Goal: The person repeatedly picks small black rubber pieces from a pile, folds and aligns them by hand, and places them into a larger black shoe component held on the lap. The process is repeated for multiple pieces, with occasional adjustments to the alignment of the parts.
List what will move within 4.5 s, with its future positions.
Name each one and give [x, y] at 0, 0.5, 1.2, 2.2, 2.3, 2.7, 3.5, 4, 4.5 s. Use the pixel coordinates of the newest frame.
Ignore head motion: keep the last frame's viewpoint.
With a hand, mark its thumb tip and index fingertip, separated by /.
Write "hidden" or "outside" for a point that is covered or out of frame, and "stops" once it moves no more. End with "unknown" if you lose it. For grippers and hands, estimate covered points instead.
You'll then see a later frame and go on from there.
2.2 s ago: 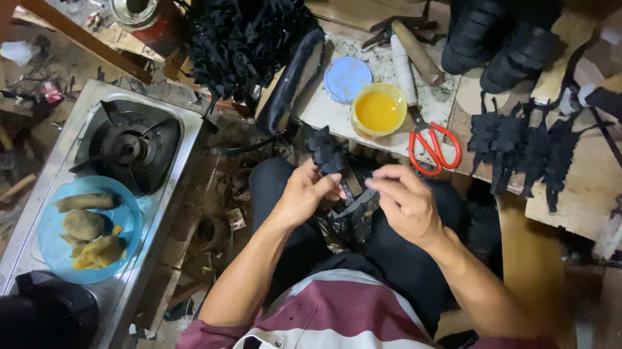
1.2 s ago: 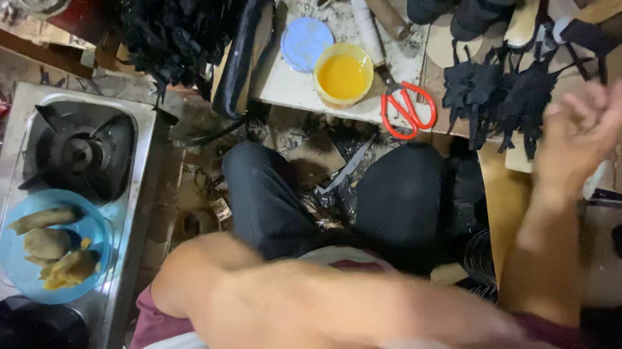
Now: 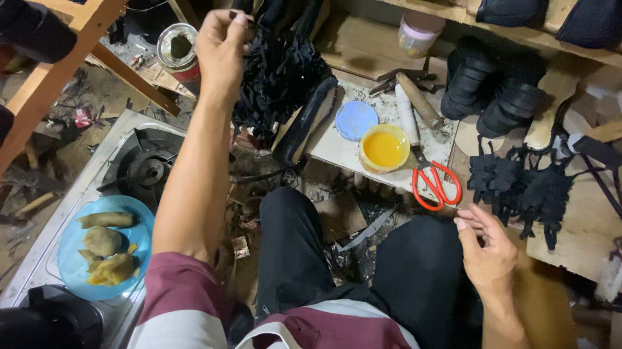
black rubber flower strap: [253, 47] [323, 170] [338, 219] [331, 245] [330, 246] [329, 247] [335, 257] [349, 221] [351, 199]
left hand: [245, 5]/[247, 9] [313, 139]/[314, 142] [337, 193]/[334, 187] [329, 211]/[329, 206] [330, 211]/[331, 205] [330, 211]/[332, 201] [342, 220]/[349, 203] [341, 208]/[341, 188] [353, 229]/[345, 236]
right hand: [461, 224]/[472, 205] [383, 210]/[395, 183] [341, 213]/[354, 176] [377, 177]/[389, 168] [378, 177]/[388, 167] [369, 197]/[367, 181] [367, 207]/[349, 198] [348, 238]/[357, 195] [346, 208]/[363, 169]

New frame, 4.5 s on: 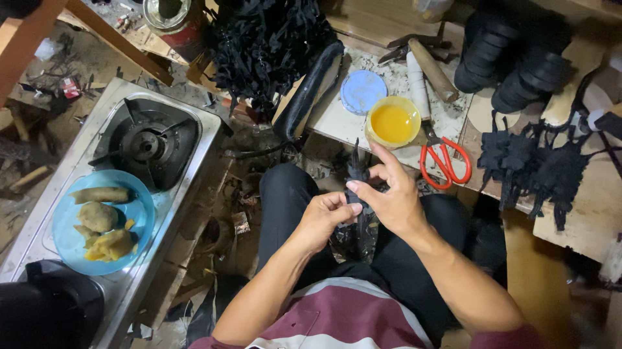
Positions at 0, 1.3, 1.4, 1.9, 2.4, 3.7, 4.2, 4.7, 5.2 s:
black rubber flower strap: [358, 176] [238, 148] [255, 143] [361, 154] [386, 163] [363, 173] [355, 180] [339, 197] [330, 209]
left hand: [358, 207]/[350, 214] [254, 165]/[249, 176] [269, 164]/[264, 176] [355, 173]/[354, 177] [284, 49]/[279, 41] outside outside/[6, 297] [332, 179]/[335, 181] [330, 182]/[334, 174]
right hand: [353, 186]/[372, 144] [377, 130]/[391, 127] [375, 131]/[388, 128] [357, 164]/[373, 118] [382, 178]/[399, 137] [360, 186]/[365, 154] [350, 192]/[358, 155] [340, 213]/[355, 161] [377, 154]/[391, 126]

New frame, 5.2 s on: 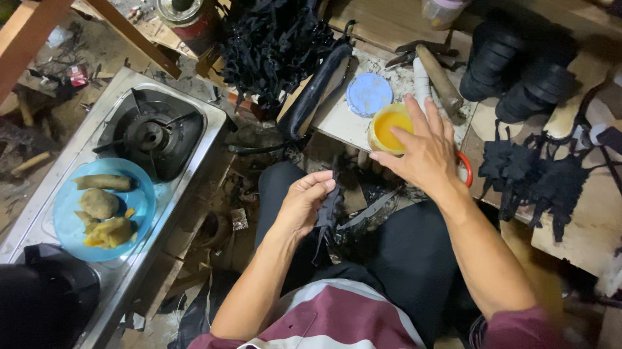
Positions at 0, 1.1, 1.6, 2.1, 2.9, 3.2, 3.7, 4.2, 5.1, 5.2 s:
black rubber flower strap: [329, 210] [348, 190] [353, 172] [340, 171] [322, 153] [328, 154] [330, 157] [347, 171] [608, 223] [612, 223]
left hand: [331, 184]/[335, 176] [341, 174]/[340, 160] [354, 205]/[355, 208] [348, 194]/[349, 198] [336, 175]/[336, 179] [341, 175]/[339, 181] [338, 177]/[338, 182] [351, 195]/[349, 200] [354, 240]/[357, 237] [352, 239]/[355, 237]
right hand: [378, 160]/[394, 133] [349, 206]/[358, 164] [355, 186]/[370, 149] [383, 154]/[397, 133] [368, 197]/[364, 183] [364, 206]/[348, 193] [362, 211]/[348, 205] [372, 198]/[377, 172] [612, 235]/outside [621, 231]/outside

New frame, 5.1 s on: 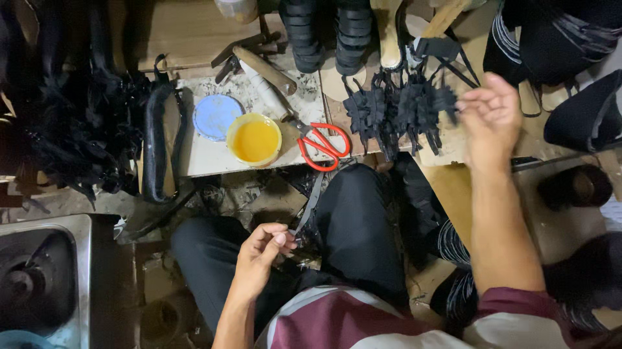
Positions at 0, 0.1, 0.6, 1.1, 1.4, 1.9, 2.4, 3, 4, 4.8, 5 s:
black rubber flower strap: [446, 100] [452, 97] hidden hidden hidden [402, 93] stops
black rubber flower strap: hidden hidden hidden hidden hidden [239, 182] [267, 211] [272, 231] [273, 228] [267, 224] [261, 227]
left hand: [282, 235]/[286, 230] [280, 235]/[285, 230] [231, 204]/[237, 202] [109, 153]/[101, 159] [95, 137]/[96, 144] [240, 197]/[233, 196] [269, 217]/[258, 207] [259, 211]/[248, 201] [262, 210]/[264, 211] [255, 201]/[254, 189] [248, 202]/[248, 189]
right hand: [461, 105]/[484, 68] [468, 97]/[492, 64] [436, 79]/[448, 63] [402, 90]/[402, 80] [384, 103]/[387, 94] [276, 176]/[275, 136] [260, 200]/[255, 157] [264, 204]/[252, 173] [254, 146]/[251, 127] [260, 137]/[272, 131] [260, 171]/[256, 160]

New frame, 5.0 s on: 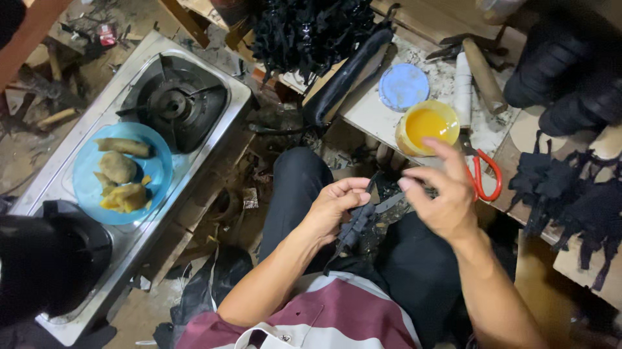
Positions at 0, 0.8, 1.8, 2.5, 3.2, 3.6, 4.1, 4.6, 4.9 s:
black rubber flower strap: [357, 224] [355, 239] [356, 237] [377, 194] [372, 164] [390, 175] [393, 175] [392, 178] [402, 199]
left hand: [365, 196]/[370, 184] [370, 207]/[385, 187] [368, 208]/[377, 184] [373, 215]/[369, 215] [373, 181]/[371, 179] [389, 189]/[388, 186] [387, 190]/[385, 190] [385, 192]/[384, 191] [391, 208]/[392, 206]
right hand: [405, 184]/[410, 173] [397, 205]/[383, 192] [403, 200]/[405, 181] [388, 199]/[406, 166] [409, 194]/[416, 182] [406, 219]/[397, 205] [401, 228]/[394, 219] [406, 237]/[394, 230] [419, 220]/[435, 201]

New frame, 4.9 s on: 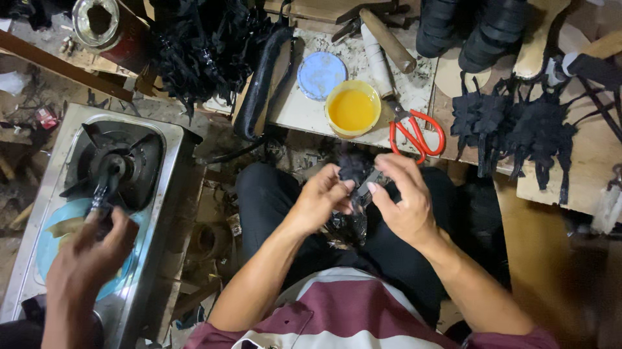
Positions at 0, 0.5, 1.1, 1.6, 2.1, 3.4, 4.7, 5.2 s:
black rubber flower strap: [354, 170] [415, 164] [469, 141] [517, 120] stops
black rubber flower strap: hidden hidden hidden hidden [209, 41] [332, 187] [313, 216] [316, 217]
left hand: [350, 182]/[351, 180] [360, 210]/[365, 204] [306, 184]/[310, 178] [220, 40]/[205, 33] [200, 11]/[192, 10] [312, 167]/[314, 168] [316, 187]/[319, 178] [319, 188]/[325, 174]
right hand: [373, 184]/[380, 161] [416, 179]/[444, 149] [531, 152]/[562, 133] [390, 220]/[390, 207] [388, 225]/[385, 210] [346, 208]/[350, 171] [343, 137]/[354, 106] [355, 161]/[358, 146]

